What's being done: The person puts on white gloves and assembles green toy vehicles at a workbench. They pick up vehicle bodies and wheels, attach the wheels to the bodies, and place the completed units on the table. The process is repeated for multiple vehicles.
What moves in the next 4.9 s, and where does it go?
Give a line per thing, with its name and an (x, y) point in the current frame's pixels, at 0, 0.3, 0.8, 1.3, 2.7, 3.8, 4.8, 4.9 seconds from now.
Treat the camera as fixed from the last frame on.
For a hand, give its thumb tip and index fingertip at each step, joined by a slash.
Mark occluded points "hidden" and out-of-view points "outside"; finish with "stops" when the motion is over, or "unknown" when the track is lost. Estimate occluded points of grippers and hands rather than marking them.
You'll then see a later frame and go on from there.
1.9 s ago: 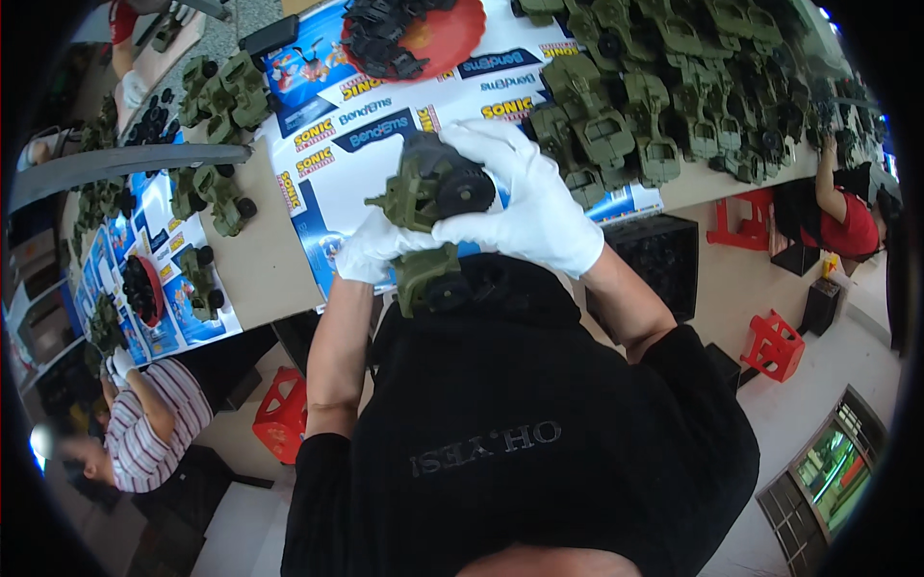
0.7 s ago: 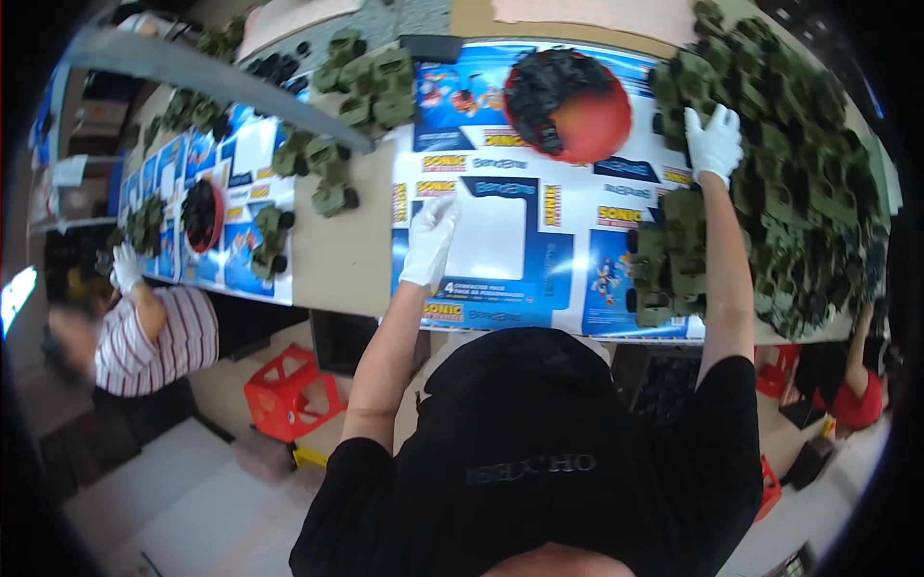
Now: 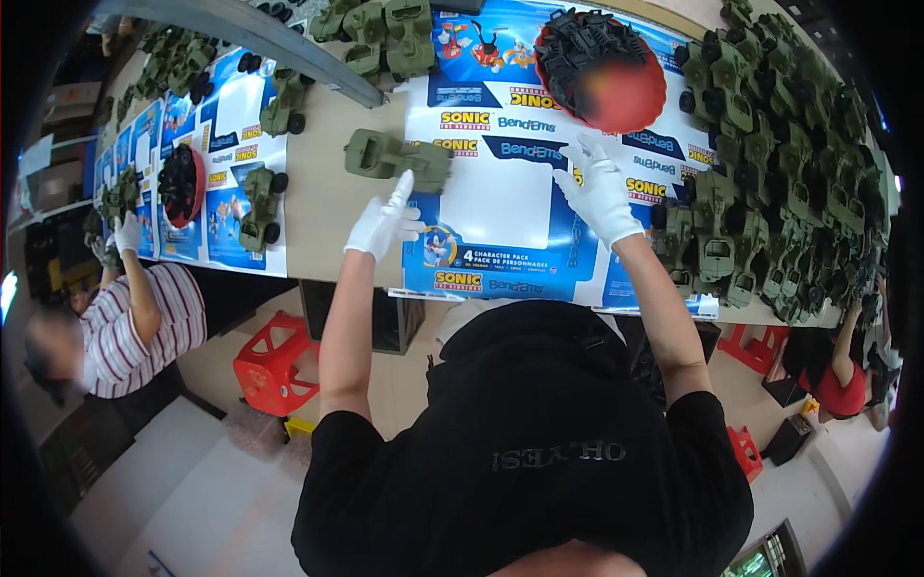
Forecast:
green toy vehicle: (397, 159) (478, 180) (542, 216) (544, 254) (566, 313) (569, 325) (593, 334) (595, 286)
black plastic bumper part: hidden hidden (578, 98) (623, 160) (643, 245) (630, 293) (604, 320) (610, 259)
left hand: (406, 172)/(412, 205) (442, 202)/(434, 139) (543, 237)/(550, 196) (566, 261)/(561, 218) (589, 327)/(582, 274) (575, 341)/(571, 268) (554, 336)/(590, 264) (577, 297)/(592, 225)
right hand: (562, 177)/(569, 153) (592, 141)/(598, 126) (572, 108)/(584, 96) (625, 160)/(619, 141) (659, 227)/(614, 218) (636, 248)/(593, 253) (615, 250)/(574, 265) (636, 196)/(580, 220)

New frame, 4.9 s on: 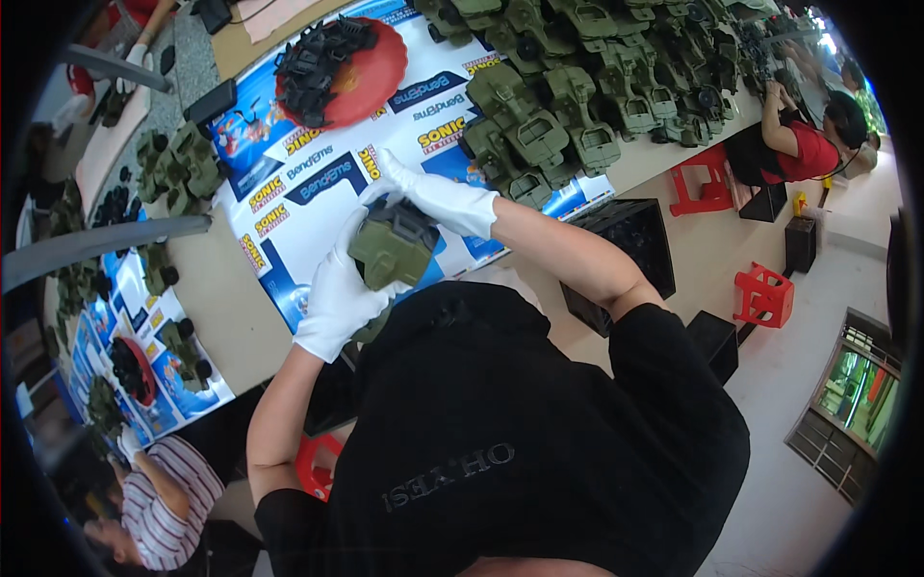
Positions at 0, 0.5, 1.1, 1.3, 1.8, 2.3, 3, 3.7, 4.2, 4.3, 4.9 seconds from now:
green toy vehicle: (390, 260) (417, 126) (448, 43) (442, 43) (467, 50) (458, 45) stops
green toy vehicle: (517, 115) (517, 115) (517, 115) (517, 115) (517, 115) (510, 100) (504, 32) hidden hidden hidden hidden
green toy vehicle: (185, 353) (185, 353) (185, 353) (185, 353) (185, 353) (185, 353) (185, 353) (179, 360) (244, 319) (259, 305) (311, 262)
black plastic bumper part: (410, 224) (392, 76) hidden hidden hidden hidden hidden hidden hidden hidden hidden
left hand: (404, 277)/(371, 209) (411, 133)/(408, 110) (398, 167)/(399, 163) (401, 175)/(403, 171) (391, 214)/(395, 213) (500, 171)/(490, 174) (491, 151)/(486, 145) (193, 333)/(173, 344) (257, 308)/(247, 306) (270, 289)/(265, 286) (305, 263)/(305, 266)
right hand: (378, 156)/(368, 212) (429, 203)/(447, 117) (418, 51)/(444, 48) (420, 55)/(446, 48) (460, 60)/(492, 58) (520, 144)/(537, 80) (499, 61)/(528, 21) (420, 152)/(423, 129) (360, 150)/(367, 134) (355, 124)/(361, 109) (344, 81)/(323, 83)

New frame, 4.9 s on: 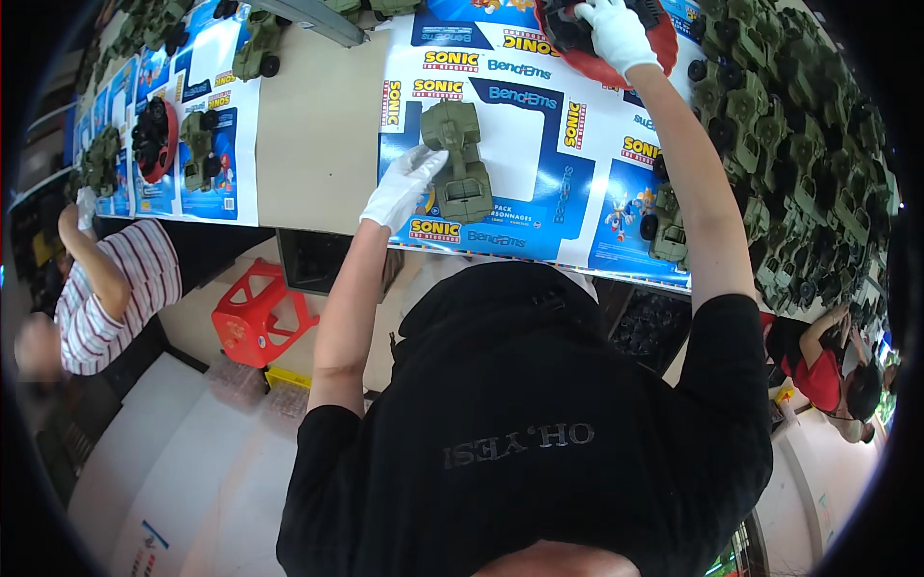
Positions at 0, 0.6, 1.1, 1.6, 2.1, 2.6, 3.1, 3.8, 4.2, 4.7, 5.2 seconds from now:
green toy vehicle: (456, 159) (470, 147) (503, 186) (503, 229) (490, 246) (486, 258) (454, 272) (417, 255) (448, 273) (469, 263) (492, 266)
black plastic bumper part: hidden (632, 61) (618, 136) (576, 199) (563, 224) (573, 179) (539, 160) (546, 137) (536, 160) (541, 177) (571, 192)
left hand: (448, 154)/(432, 150) (488, 168)/(456, 132) (510, 210)/(491, 166) (523, 255)/(511, 202) (509, 275)/(508, 219) (525, 274)/(538, 237) (500, 276)/(514, 233) (469, 253)/(453, 210) (498, 288)/(503, 221) (512, 278)/(491, 232) (526, 293)/(500, 231)
right hand: (599, 28)/(580, 12) (641, 54)/(638, 45) (647, 128)/(642, 117) (596, 214)/(573, 182) (588, 243)/(536, 198) (578, 221)/(566, 140) (559, 183)/(542, 109) (552, 163)/(543, 98) (546, 182)/(523, 143) (548, 197)/(522, 152) (575, 134)/(552, 158)

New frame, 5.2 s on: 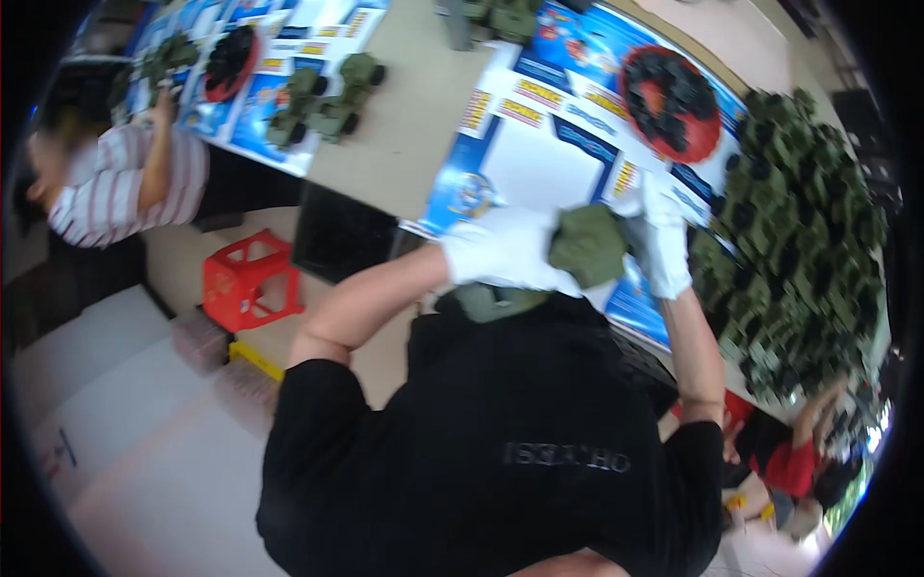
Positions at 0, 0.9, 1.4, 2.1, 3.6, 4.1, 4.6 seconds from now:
green toy vehicle: (549, 263) (555, 265) (668, 202) (771, 248) hidden hidden hidden
green toy vehicle: (348, 97) (348, 97) (348, 97) (350, 92) (538, 208) (511, 214) (566, 249)
black plastic bumper part: (624, 224) (606, 233) (683, 157) hidden hidden hidden hidden
black plastic bumper part: hidden hidden hidden hidden hidden (667, 107) (650, 240)
left hand: (572, 295)/(554, 242) (564, 283)/(577, 227) (662, 210)/(653, 191) (380, 96)/(341, 73) (560, 223)/(546, 198) (535, 229)/(514, 191) (581, 279)/(574, 223)
right hand: (641, 176)/(614, 192) (623, 177)/(583, 195) (632, 245)/(679, 218) (769, 227)/(789, 227) (672, 115)/(673, 102) (673, 97)/(676, 79) (668, 227)/(645, 217)

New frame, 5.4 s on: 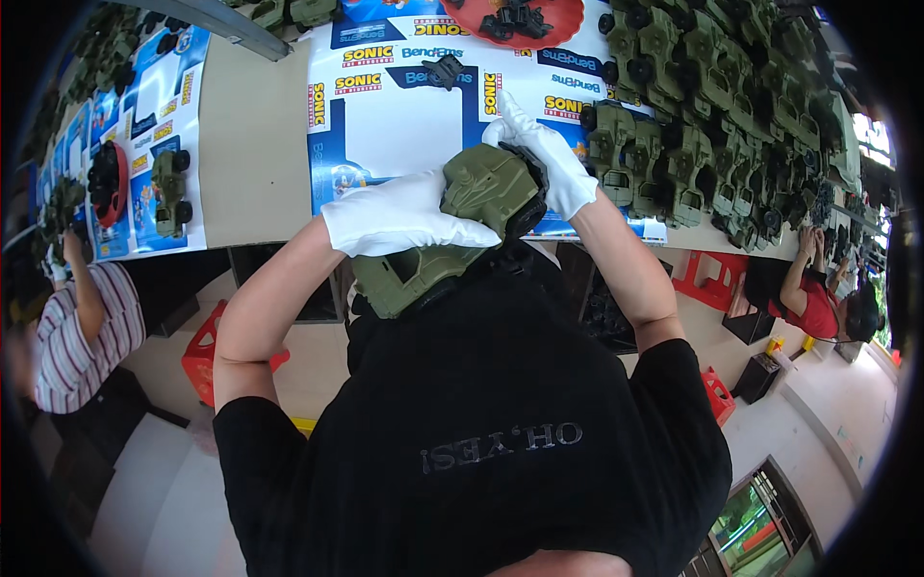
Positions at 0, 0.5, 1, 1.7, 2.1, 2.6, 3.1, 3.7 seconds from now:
green toy vehicle: (450, 231) (433, 241) (426, 238) (437, 233) (439, 225) (448, 227) (458, 232) (545, 253)
black plastic bumper part: (530, 162) (534, 168) (533, 172) (534, 166) (530, 158) (535, 154) (532, 169) (546, 251)
left hand: (498, 241)/(465, 194) (497, 256)/(435, 200) (493, 250)/(432, 199) (502, 248)/(436, 197) (502, 245)/(438, 192) (506, 244)/(438, 194) (503, 247)/(438, 198) (457, 270)/(487, 194)
right hand: (503, 92)/(489, 148) (504, 93)/(488, 151) (563, 102)/(509, 140) (526, 133)/(504, 128) (556, 147)/(501, 126) (557, 129)/(507, 124) (552, 145)/(504, 131) (524, 154)/(481, 195)

